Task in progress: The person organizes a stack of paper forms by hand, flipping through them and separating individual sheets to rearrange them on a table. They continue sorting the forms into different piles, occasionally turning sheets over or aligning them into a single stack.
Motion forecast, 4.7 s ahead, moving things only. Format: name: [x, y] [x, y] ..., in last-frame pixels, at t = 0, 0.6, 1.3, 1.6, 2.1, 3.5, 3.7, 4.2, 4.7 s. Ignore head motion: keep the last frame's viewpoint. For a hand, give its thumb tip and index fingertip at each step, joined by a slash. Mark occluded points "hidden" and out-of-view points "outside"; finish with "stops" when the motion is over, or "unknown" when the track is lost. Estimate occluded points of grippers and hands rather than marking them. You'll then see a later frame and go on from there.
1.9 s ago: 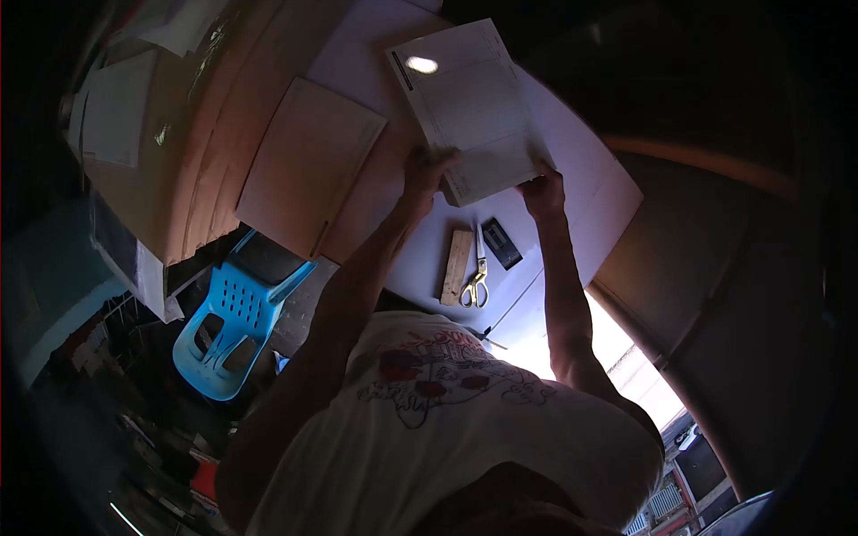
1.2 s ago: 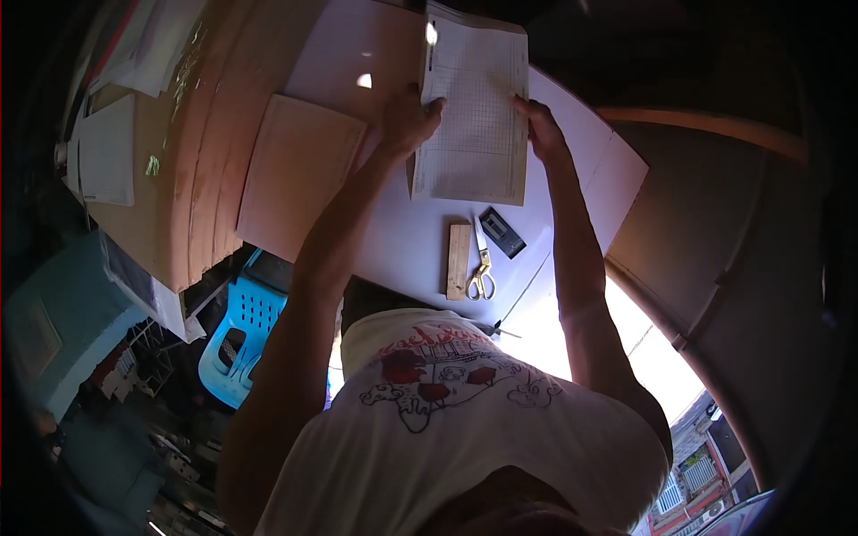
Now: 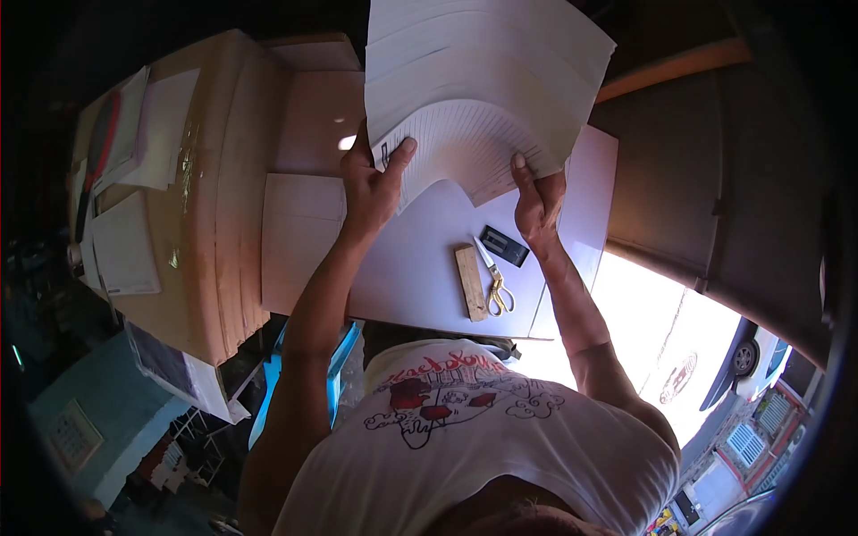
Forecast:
stack of paper forms: [472, 107] [461, 129] [470, 160] [518, 165] [515, 167] [503, 144] [502, 148] [499, 155] [471, 155]
left hand: [411, 142]/[402, 120] [416, 135]/[385, 106] [420, 207]/[357, 126] [524, 221]/[547, 128] [489, 186]/[511, 130] [415, 147]/[394, 123] [397, 168]/[384, 153] [421, 136]/[409, 120] [423, 123]/[410, 119]
right hand: [513, 158]/[534, 129] [504, 151]/[531, 113] [489, 187]/[509, 149] [497, 190]/[520, 153] [489, 191]/[505, 153] [560, 178]/[574, 158] [546, 185]/[567, 164] [557, 170]/[569, 149] [531, 140]/[532, 131]

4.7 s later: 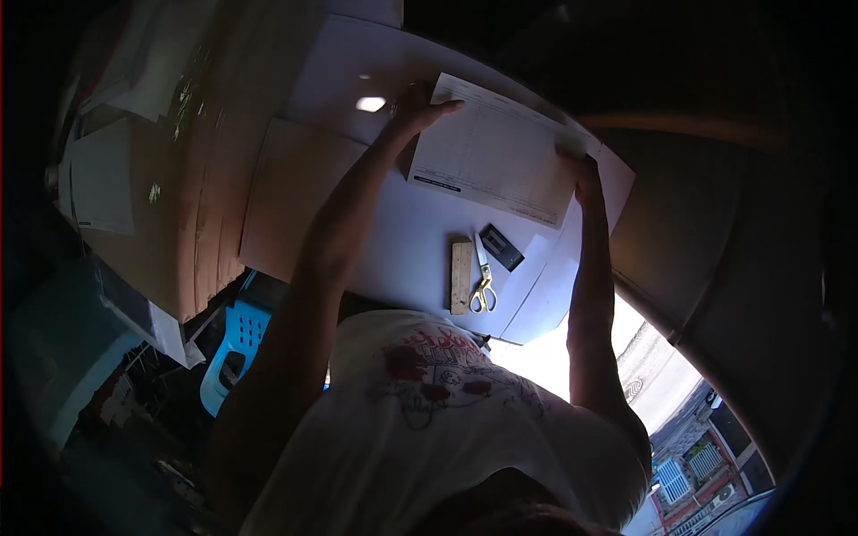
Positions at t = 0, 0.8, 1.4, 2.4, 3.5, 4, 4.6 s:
stack of paper forms: [496, 151] [459, 140] [474, 160] [515, 178] stops
stack of paper forms: hidden hidden hidden [473, 149] [496, 181] [433, 273] [426, 275]
gold-handled scissors: [483, 277] [483, 277] [483, 277] [483, 277] [508, 293] [527, 297] [527, 297]
flat black case: [500, 247] [500, 247] [500, 247] [500, 247] [521, 254] [541, 273] [541, 273]
left hand: [459, 107]/[444, 98] [408, 145]/[410, 134] [402, 158]/[409, 129] [446, 99]/[435, 104] [445, 174]/[430, 133] [369, 280]/[370, 252] [395, 187]/[370, 150]
right hand: [559, 155]/[560, 144] [438, 191]/[454, 153] [436, 190]/[441, 165] [474, 174]/[480, 162] [484, 265]/[492, 237] [502, 297]/[494, 280] [544, 220]/[569, 212]

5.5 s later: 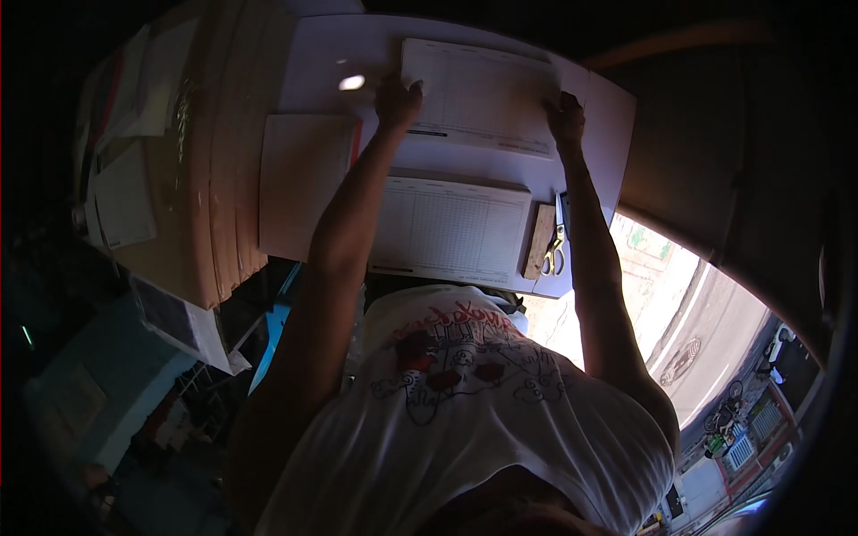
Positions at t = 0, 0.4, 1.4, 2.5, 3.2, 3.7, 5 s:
stack of paper forms: [480, 96] [478, 97] [483, 98] [490, 83] [477, 68] [480, 62] [469, 82]
left hand: [421, 83]/[401, 76] [421, 73]/[408, 79] [430, 68]/[427, 66] [424, 71]/[414, 54] [423, 61]/[399, 39] [400, 50]/[399, 40] [428, 86]/[417, 67]
right hand: [543, 100]/[560, 94] [537, 93]/[554, 101] [535, 97]/[557, 97] [565, 114]/[586, 95] [562, 99]/[586, 84] [556, 96]/[574, 81] [467, 79]/[473, 52]

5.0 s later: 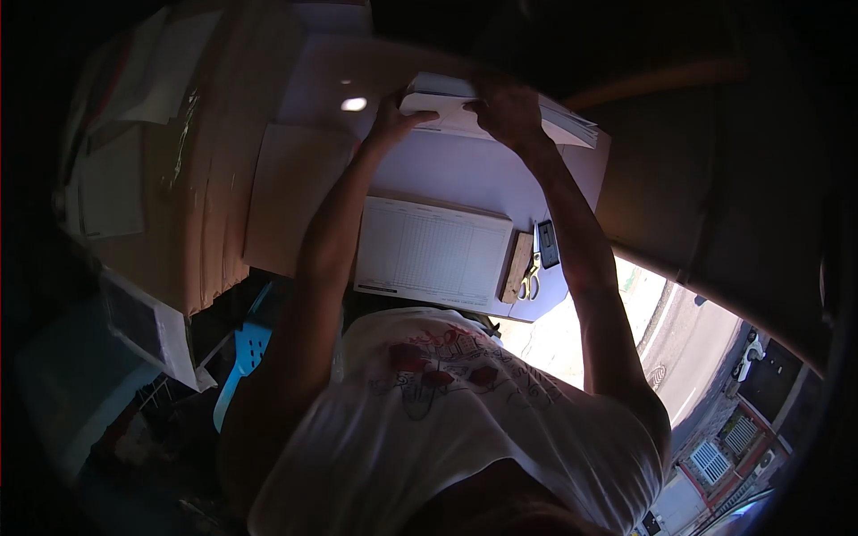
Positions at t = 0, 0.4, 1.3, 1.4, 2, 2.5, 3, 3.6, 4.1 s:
stack of paper forms: [476, 114] [515, 99] [520, 108] [521, 108] [551, 113] [501, 84] [493, 109] [484, 121] [462, 142]
left hand: [433, 114]/[425, 95] [483, 71]/[476, 59] [494, 84]/[518, 73] [494, 84]/[519, 76] [565, 125]/[599, 89] [500, 44]/[500, 24] [421, 81]/[415, 69] [423, 93]/[417, 77] [429, 108]/[420, 104]
right hand: [473, 111]/[481, 87] [544, 116]/[551, 101] [531, 126]/[541, 113] [532, 125]/[541, 112] [534, 124]/[544, 108] [566, 146]/[571, 136] [551, 132]/[556, 120] [537, 135]/[539, 125] [511, 146]/[511, 141]

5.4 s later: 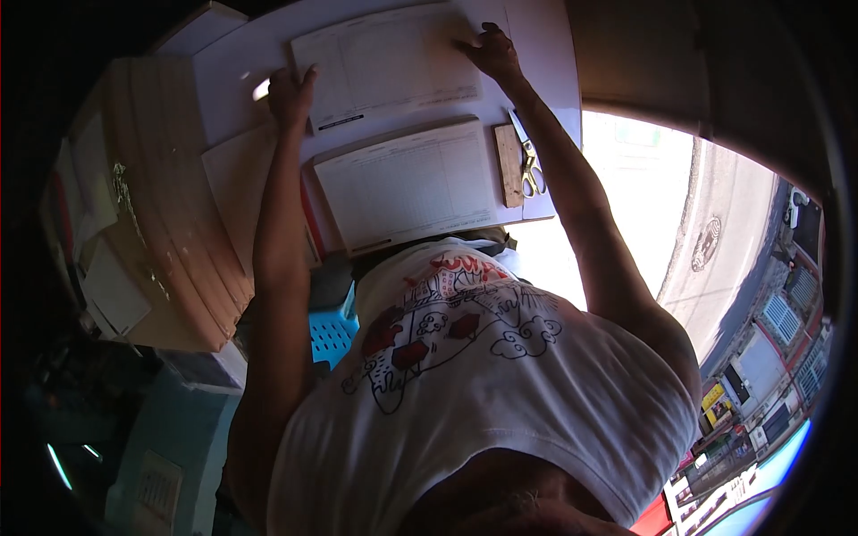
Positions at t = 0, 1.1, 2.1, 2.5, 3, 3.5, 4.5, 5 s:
stack of paper forms: [405, 185] [409, 189] [406, 222] [408, 206] [386, 76] [381, 67] hidden hidden
left hand: [317, 74]/[292, 77] [351, 191]/[337, 186] [339, 241]/[332, 226] [353, 232]/[342, 220] [321, 81]/[311, 72] [328, 76]/[318, 65] [325, 61]/[320, 60] [327, 60]/[322, 63]
right hand: [454, 48]/[483, 27] [463, 160]/[482, 146] [476, 219]/[489, 199] [472, 208]/[478, 191] [494, 71]/[475, 50] [455, 48]/[459, 39] [475, 42]/[469, 35] [469, 31]/[446, 34]

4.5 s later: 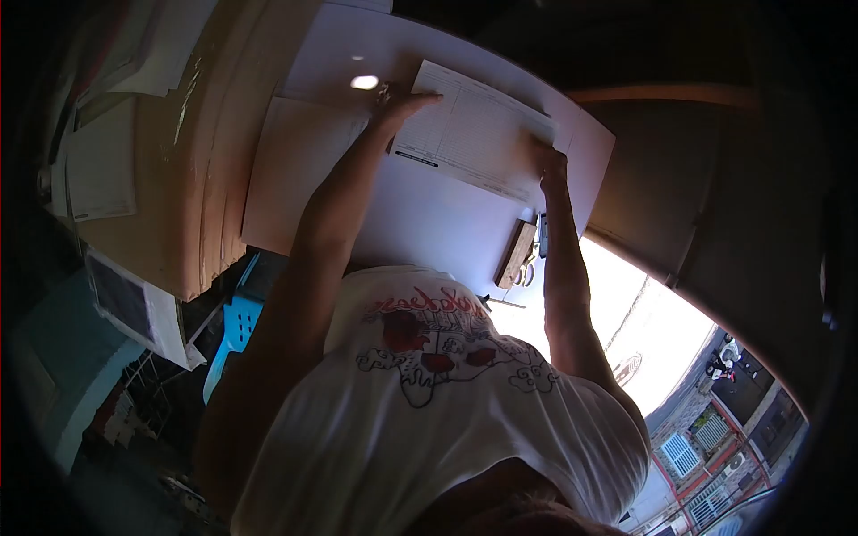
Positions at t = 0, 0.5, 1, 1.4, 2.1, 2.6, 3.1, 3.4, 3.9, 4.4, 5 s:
stack of paper forms: [476, 131] [488, 135] [489, 136] [483, 133] [523, 139] [499, 145] [511, 141] [510, 151] [512, 168] [485, 154] [488, 159]
left hand: [440, 102]/[428, 95] [446, 104]/[433, 100] [447, 103]/[430, 99] [446, 95]/[437, 93] [445, 124]/[442, 102] [441, 140]/[438, 115] [445, 135]/[440, 102] [442, 141]/[443, 111] [453, 138]/[446, 106] [441, 109]/[433, 105] [415, 121]/[400, 108]
right hand: [537, 151]/[535, 143] [554, 150]/[534, 141] [551, 152]/[540, 142] [544, 143]/[534, 133] [559, 188]/[583, 166] [539, 175]/[605, 134] [519, 163]/[535, 121] [526, 162]/[533, 118] [542, 183]/[552, 130] [528, 147]/[528, 126] [545, 166]/[556, 152]

